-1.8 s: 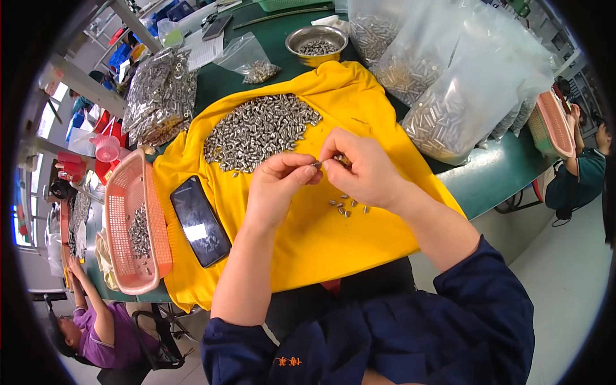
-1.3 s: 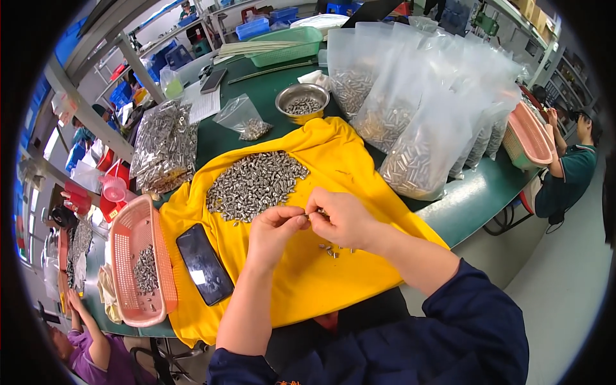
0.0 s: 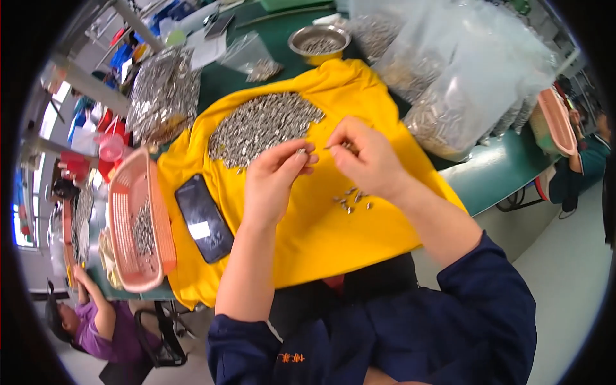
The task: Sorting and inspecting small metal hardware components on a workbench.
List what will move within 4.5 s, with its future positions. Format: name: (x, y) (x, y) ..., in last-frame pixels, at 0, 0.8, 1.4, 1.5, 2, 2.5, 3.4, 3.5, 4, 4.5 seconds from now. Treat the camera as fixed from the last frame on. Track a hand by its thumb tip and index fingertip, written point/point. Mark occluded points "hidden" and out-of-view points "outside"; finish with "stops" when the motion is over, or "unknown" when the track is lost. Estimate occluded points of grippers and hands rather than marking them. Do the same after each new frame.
small thread gauge with thin pin: (340, 145) (332, 162) (325, 164) (325, 164) (341, 126) (337, 128) (332, 152) stops
small silver metal cap: (302, 151) (316, 167) (312, 166) (310, 167) hidden hidden hidden hidden hidden hidden
left hand: (297, 156)/(303, 143) (312, 171)/(313, 162) (307, 170)/(307, 161) (304, 169)/(304, 161) (324, 189)/(330, 176) (297, 140)/(300, 136) (313, 162)/(314, 151) stops
right hand: (334, 151)/(334, 148) (329, 168)/(329, 163) (323, 166)/(324, 160) (321, 164)/(323, 159) (335, 130)/(335, 127) (336, 132)/(338, 127) (331, 157)/(331, 152) stops

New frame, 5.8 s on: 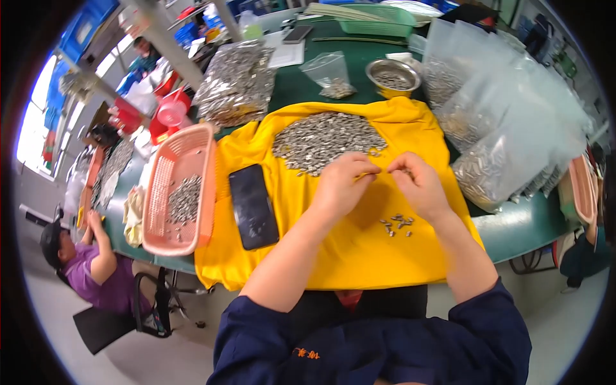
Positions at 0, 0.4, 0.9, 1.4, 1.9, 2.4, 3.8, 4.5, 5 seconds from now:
small thread gauge with thin pin: (397, 170) (395, 177) (392, 179) (394, 176) (392, 178) (388, 179) (420, 148) (393, 166) (398, 175)
left hand: (369, 175)/(374, 168) (374, 178)/(377, 173) (373, 182)/(376, 177) (374, 181)/(376, 175) (371, 181)/(374, 174) (368, 181)/(370, 175) (372, 152)/(367, 151) (373, 171)/(374, 163) (378, 179)/(380, 171)
right hand: (396, 174)/(392, 172) (390, 178)/(388, 177) (388, 183)/(390, 178) (387, 179)/(390, 177) (386, 180)/(390, 176) (384, 180)/(386, 177) (415, 146)/(415, 143) (399, 164)/(399, 160) (395, 179)/(394, 175)

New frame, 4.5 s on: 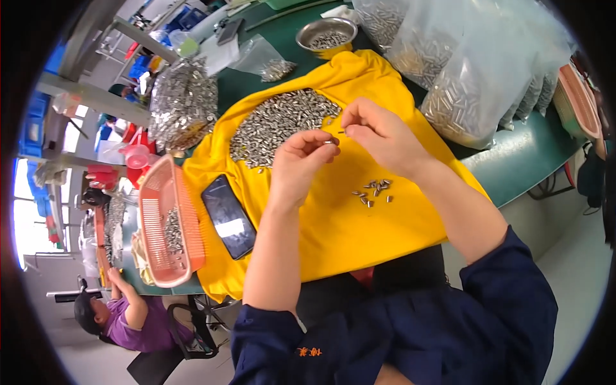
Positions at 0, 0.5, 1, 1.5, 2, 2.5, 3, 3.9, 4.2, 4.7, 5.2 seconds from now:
small thread gauge with thin pin: (346, 132) (355, 140) (355, 142) (354, 131) (356, 136) (349, 136) (367, 110) (355, 136) (353, 145) (350, 146) (377, 113)
small silver metal cap: (329, 142) (339, 146) (342, 146) (342, 144) (341, 141) (339, 140) (381, 174) stops
left hand: (330, 144)/(328, 134) (337, 150)/(337, 141) (339, 151)/(338, 144) (330, 147)/(331, 138) (334, 144)/(336, 135) (335, 143)/(336, 136) (326, 121)/(323, 116) (337, 147)/(337, 137) (343, 153)/(340, 148) (340, 152)/(341, 142) (326, 155)/(327, 147)
right hand: (353, 128)/(351, 124) (353, 145)/(351, 142) (349, 144)/(352, 140) (354, 133)/(355, 132) (352, 141)/(350, 138) (352, 136)/(352, 133) (364, 112)/(365, 110) (353, 141)/(351, 139) (353, 147)/(353, 143) (350, 149)/(351, 144) (362, 131)/(363, 127)

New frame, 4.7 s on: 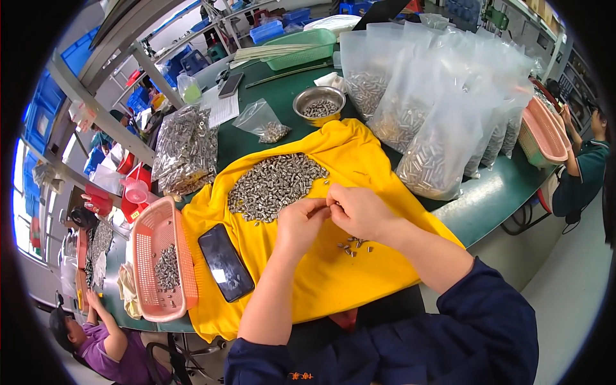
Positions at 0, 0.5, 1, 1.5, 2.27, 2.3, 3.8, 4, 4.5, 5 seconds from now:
small thread gauge with thin pin: (335, 204) (357, 175) (343, 191) (342, 196) (340, 200) (340, 200) (338, 199) (340, 201) (333, 214) (317, 224)
small silver metal cap: (329, 204) (328, 202) (327, 200) (330, 202) (332, 202) (332, 202) (329, 201) (330, 205) (321, 217) hidden
left hand: (326, 210)/(326, 201) (313, 212)/(314, 205) (322, 204)/(324, 197) (321, 203)/(325, 196) (326, 206)/(329, 197) (326, 206)/(329, 197) (324, 206)/(326, 199) (323, 209)/(325, 203) (315, 222)/(312, 225) (310, 142)/(310, 139)
right hand: (334, 207)/(336, 202) (345, 191)/(346, 188) (341, 195)/(342, 192) (340, 199)/(341, 197) (338, 202)/(338, 198) (338, 202)/(338, 198) (336, 202)/(338, 198) (336, 206)/(337, 201) (337, 210)/(335, 205) (322, 228)/(321, 223)

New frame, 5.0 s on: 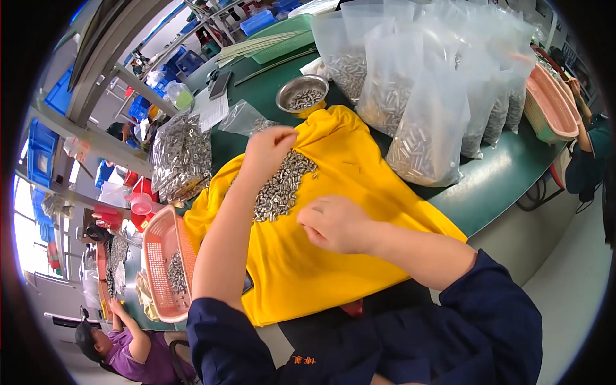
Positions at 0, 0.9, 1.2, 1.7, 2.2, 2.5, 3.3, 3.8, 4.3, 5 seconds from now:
small thread gauge with thin pin: (302, 224) (332, 168) (328, 174) (324, 185) (322, 201) (320, 208) (322, 196) (322, 201) (322, 202) (329, 171)
small silver metal cap: hidden hidden hidden (297, 184) (310, 207) (313, 208) (299, 201) (311, 206) (312, 206) hidden
left hand: (292, 139)/(292, 135) (298, 180)/(298, 175) (294, 190)/(294, 187) (294, 192)/(295, 183) (306, 212)/(306, 202) (310, 213)/(309, 204) (301, 204)/(299, 197) (306, 210)/(306, 202) (307, 211)/(307, 203) (309, 177)/(308, 171)
right hand: (308, 228)/(305, 223) (329, 171)/(330, 166) (327, 177)/(329, 173) (321, 187)/(321, 186) (319, 207)/(318, 205) (318, 211)/(320, 207) (322, 199)/(323, 195) (320, 205)/(320, 202) (319, 205)/(319, 202) (328, 173)/(329, 171)

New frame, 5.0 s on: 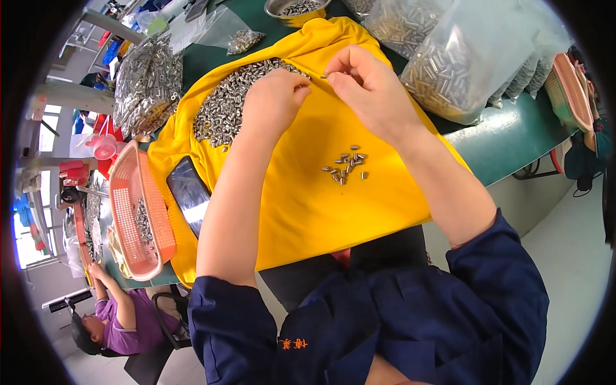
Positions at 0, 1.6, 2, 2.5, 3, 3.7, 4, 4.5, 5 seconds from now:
small thread gauge with thin pin: (334, 76) (319, 109) (321, 115) (320, 103) (321, 107) (321, 107) (334, 89) (341, 86) (351, 82)
small silver metal cap: hidden (304, 116) (312, 117) (294, 110) (306, 114) (312, 111) (340, 159) hidden hidden
left hand: (303, 90)/(302, 83) (299, 123)/(298, 110) (307, 126)/(305, 116) (293, 114)/(295, 105) (293, 116)/(296, 108) (305, 118)/(305, 109) (325, 152)/(330, 140) (305, 88)/(300, 84) (302, 94)/(304, 88)
right hand: (333, 78)/(333, 77) (318, 110)/(317, 109) (320, 121)/(321, 114) (325, 101)/(323, 99) (319, 110)/(319, 107) (323, 108)/(325, 106) (337, 88)/(336, 85) (374, 343)/(389, 316) (349, 69)/(334, 75)

